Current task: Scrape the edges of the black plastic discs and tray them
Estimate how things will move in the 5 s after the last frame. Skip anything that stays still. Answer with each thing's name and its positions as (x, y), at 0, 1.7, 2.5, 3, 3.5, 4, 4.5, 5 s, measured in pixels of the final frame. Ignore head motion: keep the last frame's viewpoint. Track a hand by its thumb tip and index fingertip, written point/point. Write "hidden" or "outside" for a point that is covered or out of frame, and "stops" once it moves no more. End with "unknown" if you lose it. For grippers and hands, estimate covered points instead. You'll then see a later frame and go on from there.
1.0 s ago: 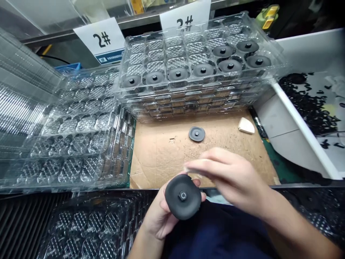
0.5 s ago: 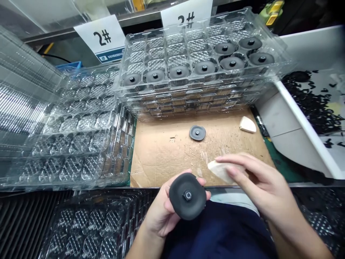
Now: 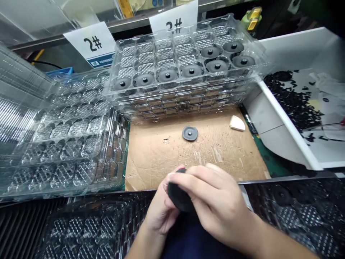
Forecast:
black plastic disc: (182, 191) (171, 197) (156, 180) (164, 187) (173, 209) (154, 202) (162, 192) (167, 206)
white wedge-shaped sponge: hidden hidden (156, 194) (186, 182) (179, 174) (175, 169) stops
left hand: (176, 201)/(180, 168) (163, 196)/(177, 173) (153, 189)/(156, 165) (157, 200)/(163, 170) (172, 204)/(184, 179) (135, 202)/(160, 185) (176, 204)/(128, 181) (176, 226)/(148, 169)
right hand: (193, 188)/(175, 184) (168, 181)/(153, 184) (154, 193)/(139, 190) (182, 185)/(168, 180) (170, 198)/(152, 203) (177, 165)/(170, 162) (186, 177)/(182, 170) (175, 210)/(165, 196)

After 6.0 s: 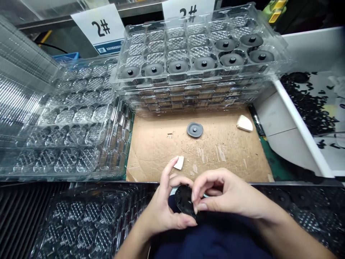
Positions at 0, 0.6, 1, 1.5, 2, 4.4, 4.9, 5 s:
black plastic disc: (186, 201) (174, 186) (173, 189) (176, 190) (176, 188) hidden hidden hidden
black plastic disc: hidden hidden hidden hidden hidden outside (204, 172) (175, 185)
left hand: (194, 228)/(175, 157) (185, 202)/(148, 167) (183, 196)/(153, 189) (184, 196)/(160, 195) (187, 197)/(157, 185) unknown
right hand: (196, 211)/(192, 201) (195, 191)/(190, 189) (192, 191)/(189, 189) (195, 190)/(197, 193) (195, 189)/(197, 190) outside (208, 172)/(189, 148) (176, 189)/(162, 172)

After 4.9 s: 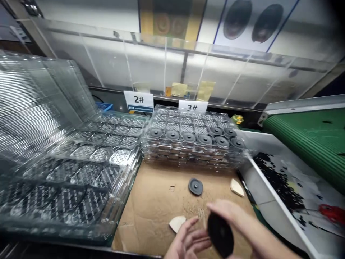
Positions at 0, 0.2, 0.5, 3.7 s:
black plastic disc: (220, 234) (189, 253) (146, 238) (191, 242)
white wedge-shaped sponge: (177, 224) (177, 224) (177, 224) (201, 214)
right hand: (222, 237)/(207, 205) outside/(177, 231) (183, 227)/(179, 214) (203, 218)/(194, 212)

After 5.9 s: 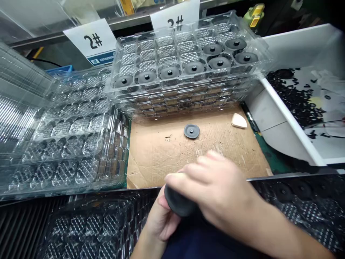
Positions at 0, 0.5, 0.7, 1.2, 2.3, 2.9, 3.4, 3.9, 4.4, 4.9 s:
black plastic disc: (181, 197) (165, 184) (159, 180) (158, 178) (157, 184) (148, 186) (142, 188) (146, 183) (154, 190) (161, 188)
white wedge-shaped sponge: (190, 172) (170, 164) (184, 169) (163, 194) (190, 174) (160, 187) (175, 168) (175, 176) (176, 190) (161, 191)
right hand: (181, 184)/(167, 188) (180, 166)/(166, 167) (187, 165)/(181, 164) (158, 189)/(144, 189) (190, 172)/(184, 168) (158, 192)/(143, 201) (177, 169)/(169, 169) (144, 197)/(131, 192) (170, 192)/(158, 192) (161, 190)/(151, 196)

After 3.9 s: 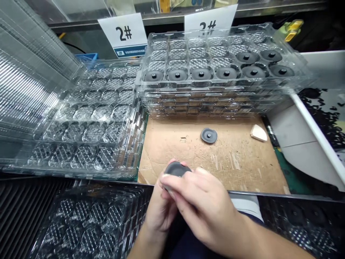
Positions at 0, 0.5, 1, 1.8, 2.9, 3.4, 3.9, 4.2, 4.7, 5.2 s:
black plastic disc: (177, 177) (186, 186) (193, 185) (203, 183) (162, 220) (107, 228) (112, 218) stops
white wedge-shaped sponge: (195, 175) (202, 190) (188, 188) (189, 164) stops
left hand: (171, 185)/(174, 164) (179, 201)/(182, 166) unknown
right hand: (181, 191)/(166, 183) (206, 190)/(191, 188) (203, 187)/(187, 191) (215, 175)/(205, 173) (207, 218)/(204, 209) (211, 208)/(207, 203) (202, 203)/(199, 201) (204, 204)/(197, 206) outside outside

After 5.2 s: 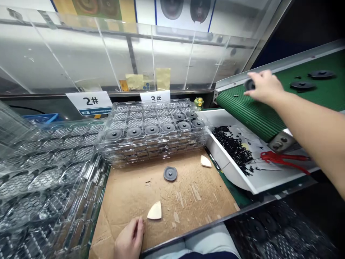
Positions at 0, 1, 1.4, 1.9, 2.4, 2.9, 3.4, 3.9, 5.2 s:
black plastic disc: (250, 85) (172, 232) (133, 217) (130, 218) (147, 231) (155, 241) (162, 254) (150, 248) (146, 240)
white wedge-shaped sponge: (155, 211) (155, 211) (156, 212) (154, 229) (148, 237) (147, 256) (157, 227) (148, 227) (176, 232)
left hand: (144, 222)/(144, 227) (180, 256)/(173, 215) (127, 223)/(129, 208) (119, 225)/(126, 208) (149, 234)/(149, 215) (156, 257)/(157, 219) (158, 255)/(165, 229) (141, 249)/(154, 218) (127, 258)/(143, 219)
right hand: (238, 88)/(243, 76) (169, 215)/(158, 221) (158, 223)/(151, 208) (155, 223)/(150, 223) (145, 234)/(133, 240) (161, 253)/(147, 256) (157, 233)/(144, 245) (148, 225)/(133, 237) (174, 231)/(168, 223)

